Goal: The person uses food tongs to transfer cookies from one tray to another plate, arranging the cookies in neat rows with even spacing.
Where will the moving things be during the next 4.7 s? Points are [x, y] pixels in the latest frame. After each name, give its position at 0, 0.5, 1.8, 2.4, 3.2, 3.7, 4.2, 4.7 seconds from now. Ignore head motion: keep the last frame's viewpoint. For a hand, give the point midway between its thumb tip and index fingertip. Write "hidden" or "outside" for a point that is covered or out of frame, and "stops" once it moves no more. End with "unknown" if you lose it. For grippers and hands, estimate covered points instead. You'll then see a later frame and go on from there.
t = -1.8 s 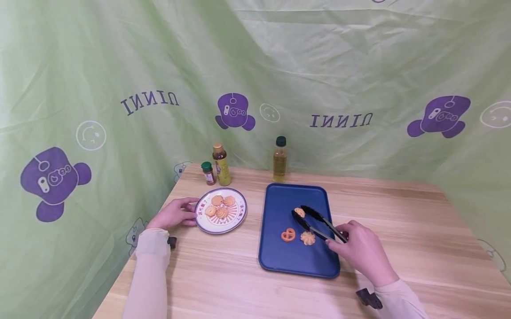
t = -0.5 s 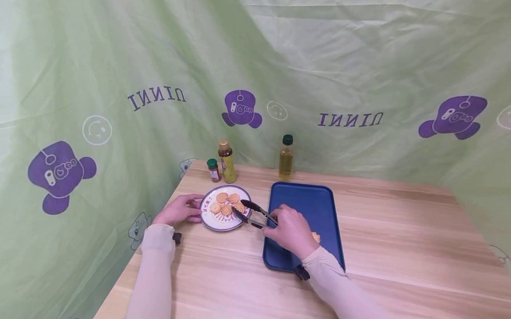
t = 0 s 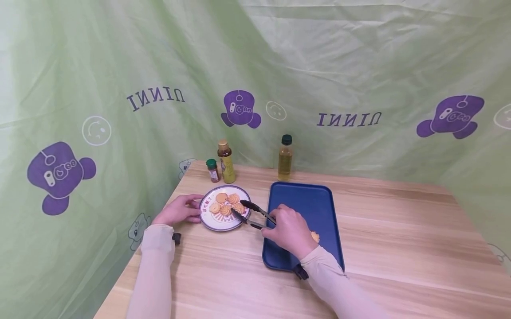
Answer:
black-tipped metal tongs: [256, 216] [256, 216] [310, 238] [320, 247] [316, 247] [307, 237] [273, 226] [244, 225]
pretzel-shaped cookie: [293, 233] [293, 233] [293, 233] [293, 233] [291, 232] [281, 223] [250, 215] [221, 216]
right hand: [267, 227] [268, 226] [323, 249] [335, 262] [331, 261] [320, 248] [287, 237] [258, 234]

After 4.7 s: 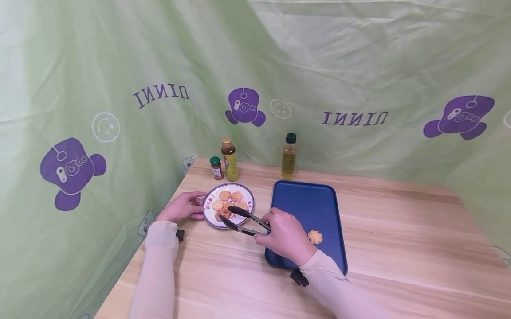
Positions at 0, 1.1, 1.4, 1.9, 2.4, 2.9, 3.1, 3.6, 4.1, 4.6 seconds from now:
black-tipped metal tongs: [248, 223] [248, 225] [256, 227] [283, 231] [318, 234] [338, 248] [341, 254] [345, 262] [339, 255] [324, 242]
flower-shaped cookie: [315, 237] [315, 237] [315, 237] [315, 237] [315, 237] [315, 237] [315, 237] [315, 236] [312, 233] [298, 221]
right hand: [261, 232] [260, 236] [268, 236] [294, 244] [332, 249] [353, 265] [356, 272] [360, 281] [355, 274] [338, 257]

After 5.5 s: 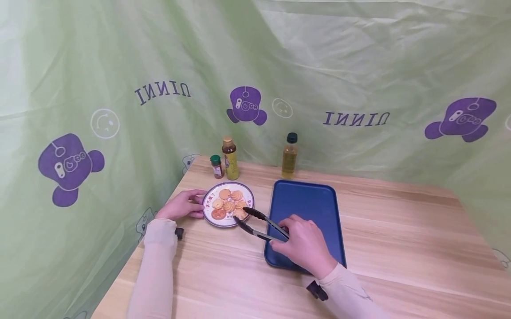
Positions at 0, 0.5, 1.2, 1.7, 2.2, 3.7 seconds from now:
black-tipped metal tongs: [263, 226] [255, 225] [276, 217] [320, 216] [367, 220] [383, 227]
right hand: [277, 237] [268, 235] [289, 229] [334, 230] [381, 234] [396, 244]

